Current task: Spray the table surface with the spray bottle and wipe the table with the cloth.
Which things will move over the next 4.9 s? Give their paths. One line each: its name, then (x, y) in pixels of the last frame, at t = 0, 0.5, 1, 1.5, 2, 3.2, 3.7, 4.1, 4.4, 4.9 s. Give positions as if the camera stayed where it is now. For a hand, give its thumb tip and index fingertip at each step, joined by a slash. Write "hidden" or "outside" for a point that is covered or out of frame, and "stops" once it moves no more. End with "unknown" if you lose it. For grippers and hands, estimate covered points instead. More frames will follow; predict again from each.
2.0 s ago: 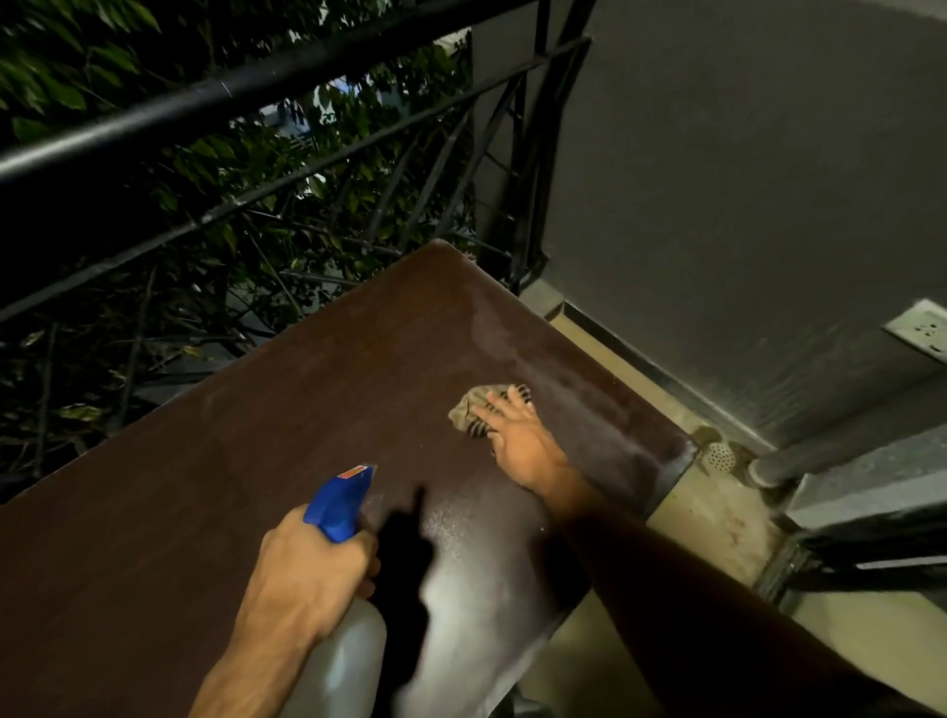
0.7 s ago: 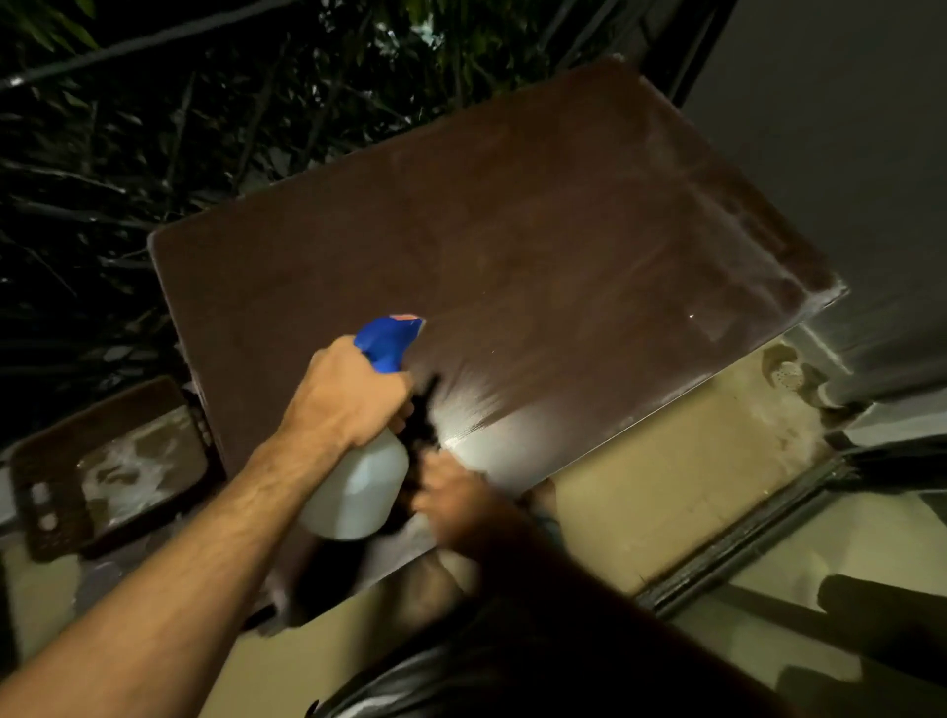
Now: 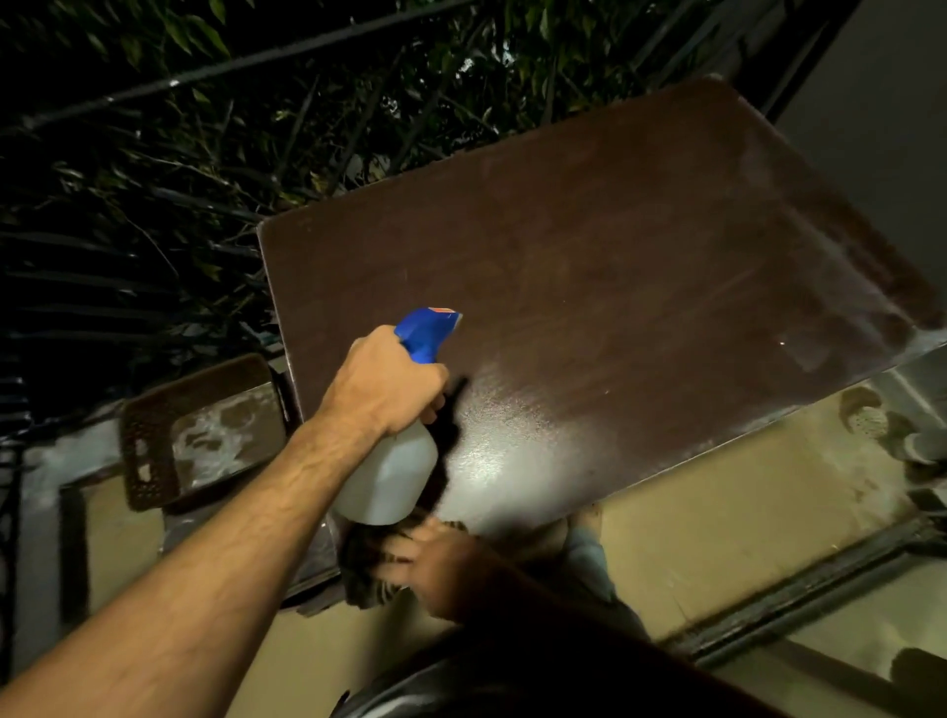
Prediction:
white spray bottle with blue nozzle: (395, 429) (294, 496) (291, 470) (279, 560) (259, 579) (291, 585) (362, 522) (450, 409) (490, 377) (603, 300)
beige and black striped cloth: (434, 434) (394, 408) (376, 489) (378, 570) (333, 478) (367, 480) (475, 478) (510, 387) (596, 332) (731, 245)
left hand: (433, 367)/(430, 385) (328, 430)/(337, 441) (307, 398)/(306, 405) (280, 485)/(266, 496) (244, 499)/(229, 520) (282, 502)/(274, 518) (358, 448)/(361, 451) (458, 349)/(455, 354) (510, 321)/(508, 326) (622, 255)/(620, 258)

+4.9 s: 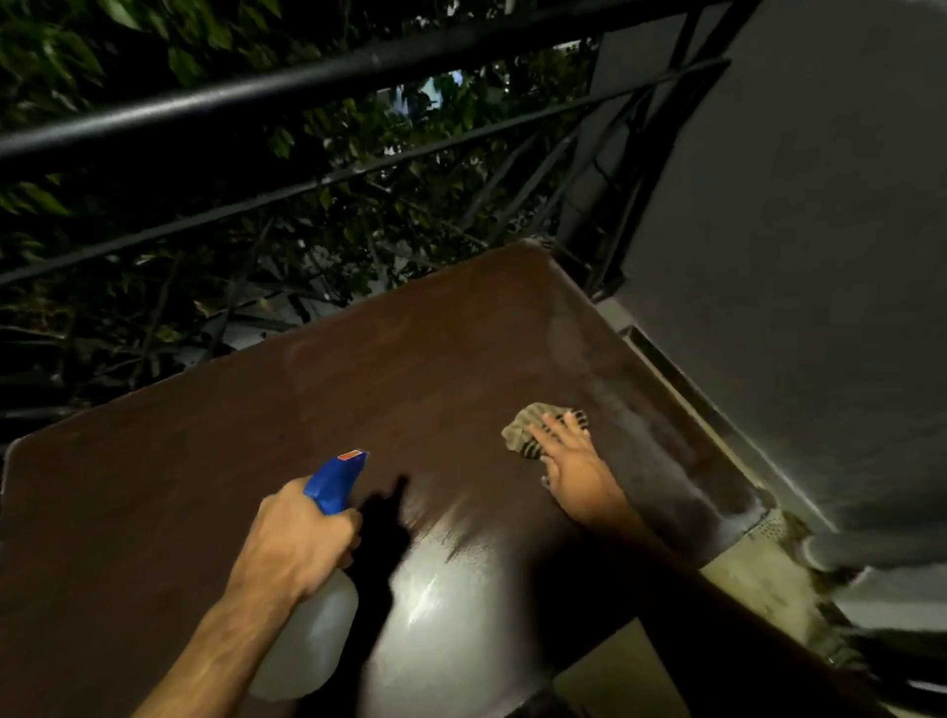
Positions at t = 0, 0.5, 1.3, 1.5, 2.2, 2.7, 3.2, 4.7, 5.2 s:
white spray bottle with blue nozzle: (312, 592) (491, 458) (509, 391) (514, 379) (527, 329) (532, 330) (553, 361) (549, 500) (544, 538)
beige and black striped cloth: (539, 429) (512, 547) (543, 438) (551, 333) (560, 340) (563, 283) (583, 311) (596, 486) (630, 487)
left hand: (346, 520)/(348, 521) (520, 405)/(518, 410) (527, 353)/(528, 358) (527, 351)/(535, 351) (541, 306)/(541, 315) (542, 305)/(546, 312) (557, 333)/(572, 329) (579, 460)/(587, 468) (593, 484)/(595, 496)
right hand: (552, 460)/(534, 417) (551, 549)/(514, 544) (551, 449)/(532, 435) (562, 352)/(545, 319) (552, 381)/(538, 359) (568, 314)/(560, 279) (591, 337)/(579, 304) (597, 536)/(582, 492) unknown

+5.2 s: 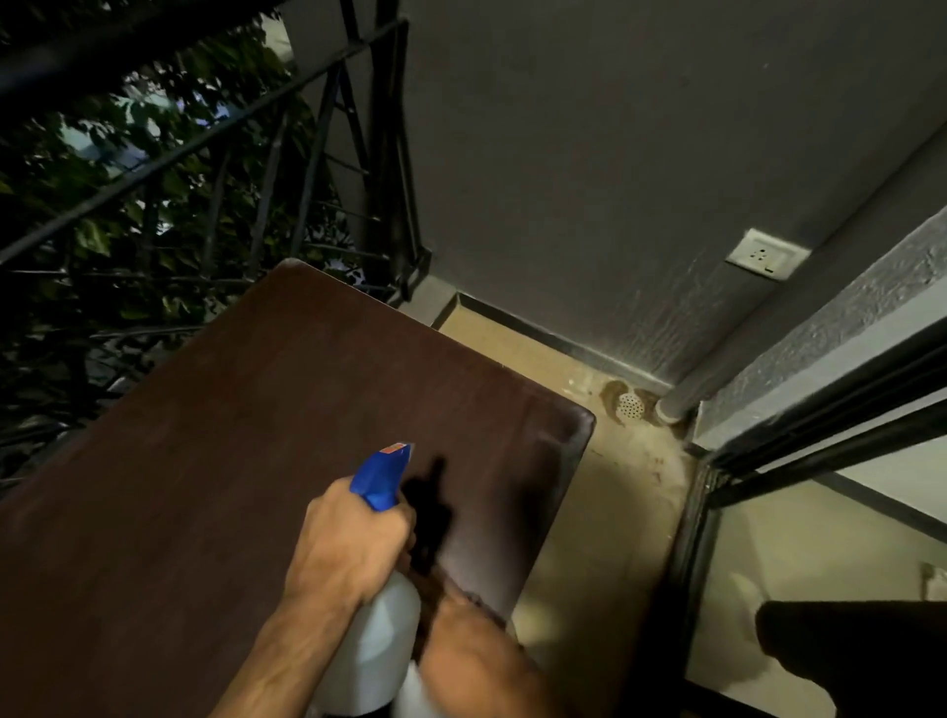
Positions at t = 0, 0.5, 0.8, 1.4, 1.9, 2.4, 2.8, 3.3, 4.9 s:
white spray bottle with blue nozzle: (370, 600) (439, 571) (456, 548) (480, 499) (478, 458) (433, 512) (316, 643) outside outside
beige and black striped cloth: (473, 467) (500, 452) (514, 464) (557, 412) (546, 406) (481, 514) (496, 463) outside hidden
left hand: (402, 508)/(409, 520) (472, 501)/(479, 513) (486, 475)/(495, 486) (509, 429)/(517, 441) (504, 397)/(509, 413) (459, 441)/(467, 457) (348, 553)/(362, 560) outside outside

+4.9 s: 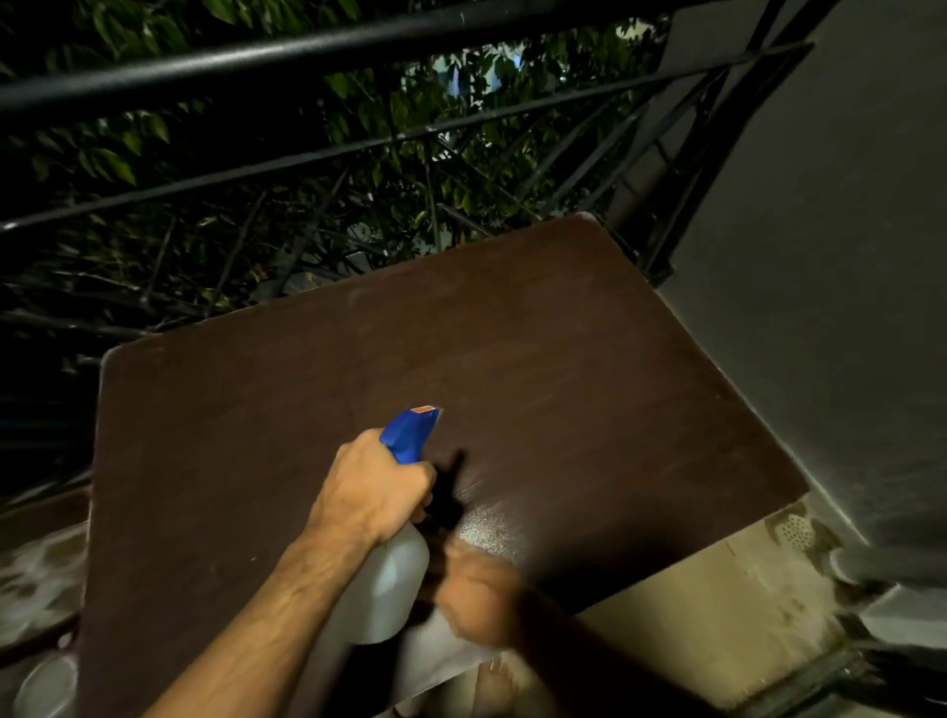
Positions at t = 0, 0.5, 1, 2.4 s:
white spray bottle with blue nozzle: (386, 545) (308, 543) (216, 581) (11, 519)
beige and black striped cloth: hidden (478, 446) (341, 570) (249, 360)
left hand: (416, 471)/(421, 486) (323, 463)/(328, 466) (221, 493)/(217, 511) outside

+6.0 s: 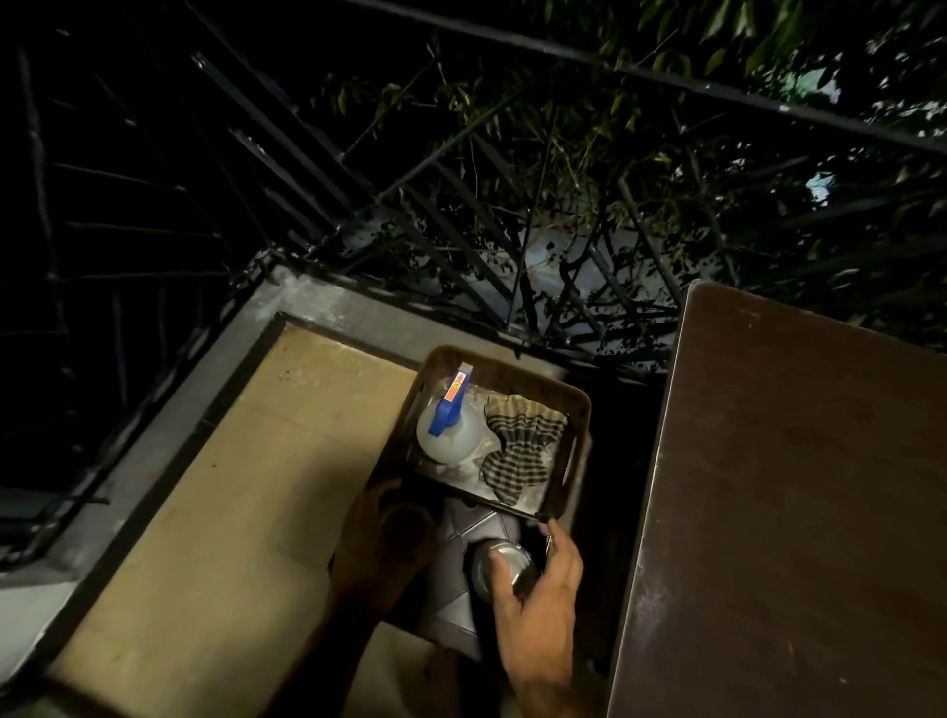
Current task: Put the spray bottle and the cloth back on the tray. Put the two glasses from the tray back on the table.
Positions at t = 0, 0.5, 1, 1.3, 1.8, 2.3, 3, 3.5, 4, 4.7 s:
clear drinking glass: (405, 530) (406, 536) (398, 536) (398, 511) (683, 455) outside outside outside outside outside
clear drinking glass: (503, 570) (500, 573) (506, 570) (558, 558) outside outside outside outside outside outside
right hand: (489, 559)/(544, 522) (458, 598)/(527, 537) (468, 598)/(515, 536) (508, 599)/(551, 506) (904, 590)/outside outside outside outside outside outside

